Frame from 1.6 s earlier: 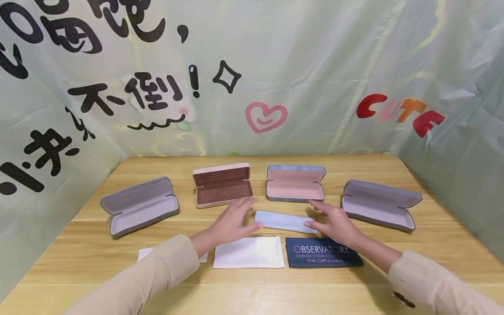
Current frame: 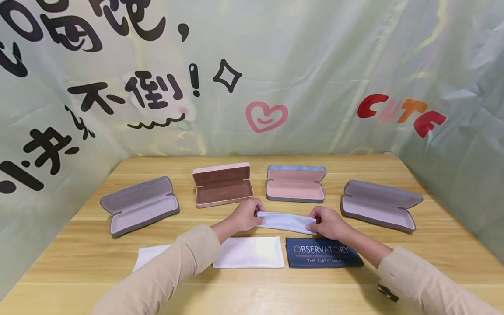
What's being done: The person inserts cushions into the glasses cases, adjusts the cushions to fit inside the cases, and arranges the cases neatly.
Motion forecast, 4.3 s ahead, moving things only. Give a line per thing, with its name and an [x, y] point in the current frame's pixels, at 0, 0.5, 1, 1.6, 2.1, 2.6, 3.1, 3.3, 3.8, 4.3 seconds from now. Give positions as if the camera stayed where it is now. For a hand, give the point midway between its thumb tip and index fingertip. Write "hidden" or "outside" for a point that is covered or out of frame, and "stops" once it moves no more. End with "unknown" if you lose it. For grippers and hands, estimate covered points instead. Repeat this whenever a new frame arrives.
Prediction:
light blue folded cloth: [286, 221] [284, 214] [267, 206] [238, 206] [214, 206] [185, 205] [167, 208] [161, 211] [148, 213] [147, 212]
left hand: [268, 219] [266, 215] [248, 209] [217, 211] [192, 213] [165, 213] [144, 219] [138, 222] [126, 226] [123, 225]
right hand: [313, 226] [312, 213] [295, 207] [269, 205] [246, 202] [220, 201] [203, 204] [197, 207] [184, 209] [182, 207]

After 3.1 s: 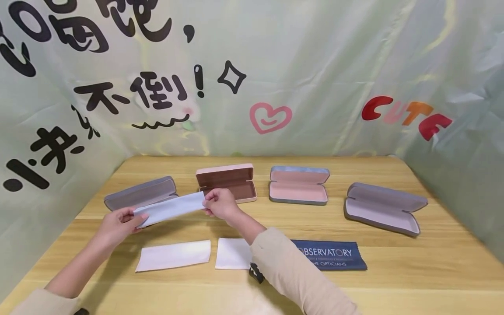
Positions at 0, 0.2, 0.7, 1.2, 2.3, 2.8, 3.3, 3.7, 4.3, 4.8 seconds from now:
light blue folded cloth: [170, 208] [164, 211] [152, 213] [151, 211] [149, 211] [150, 211] [153, 212] stops
gray glasses case with glasses logo: [142, 199] [142, 199] [142, 199] [142, 199] [142, 199] [142, 199] [150, 203] stops
left hand: [148, 219] [141, 222] [129, 225] [127, 224] [122, 220] [123, 221] [128, 222] [128, 224] stops
right hand: [206, 205] [200, 207] [187, 209] stops

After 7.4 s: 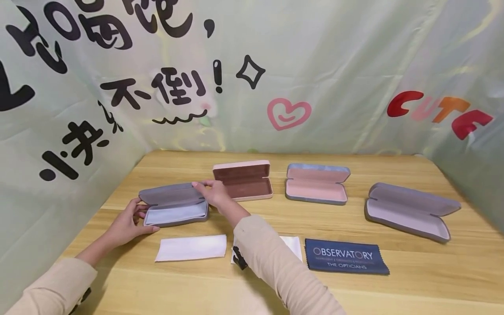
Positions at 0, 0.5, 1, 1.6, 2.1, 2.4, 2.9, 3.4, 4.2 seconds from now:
gray glasses case with glasses logo: [175, 205] [174, 206] [174, 208] [174, 210] [174, 210] [174, 210] [174, 210] [175, 216] [186, 220]
left hand: [156, 212] [156, 214] [157, 216] [157, 215] [157, 213] [156, 214] [157, 214] [158, 216] [173, 211]
right hand: [198, 183] [197, 188] [196, 193] [196, 201] [197, 203] [197, 201] [196, 199] [201, 205] [191, 211]

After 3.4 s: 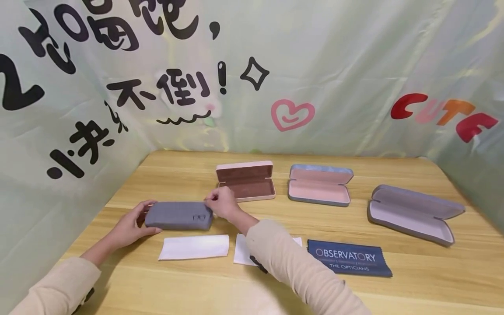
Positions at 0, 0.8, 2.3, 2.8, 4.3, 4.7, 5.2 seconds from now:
gray glasses case with glasses logo: [179, 215] [190, 219] [193, 213] [188, 206] [180, 206] stops
left hand: [162, 215] [176, 211] [185, 213] [178, 210] [178, 248] [173, 252] [175, 244]
right hand: [204, 205] [194, 211] [214, 216] [218, 221] [223, 249] [227, 251] [229, 242]

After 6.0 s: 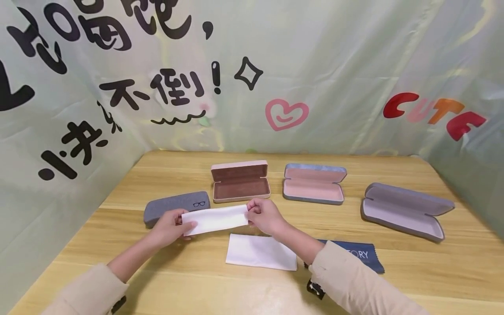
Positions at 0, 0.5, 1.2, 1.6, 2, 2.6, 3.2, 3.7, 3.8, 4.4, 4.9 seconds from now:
narrow white folded cloth: [216, 220] [233, 206] [244, 187] [243, 184] [242, 184] [242, 188] stops
left hand: [198, 225] [214, 209] [223, 192] [222, 188] [220, 189] [216, 190] [215, 188] [221, 184] [221, 184] [222, 188] [227, 192]
right hand: [249, 215] [266, 200] [276, 185] [273, 181] [270, 180] [269, 181] [269, 183] [271, 178] [271, 179] [269, 183] [271, 187]

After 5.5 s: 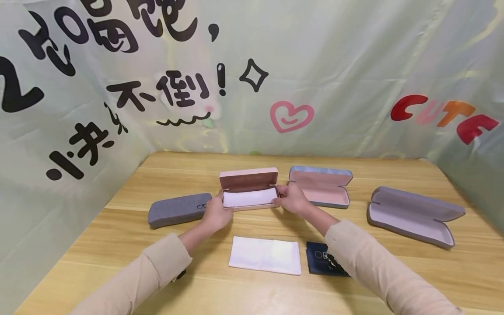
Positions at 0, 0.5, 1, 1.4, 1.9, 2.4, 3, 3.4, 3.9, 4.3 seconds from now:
right hand: [277, 194] [281, 197] [283, 186] [281, 179] [281, 174] [279, 173] [276, 178] [276, 182] [275, 184] [285, 192]

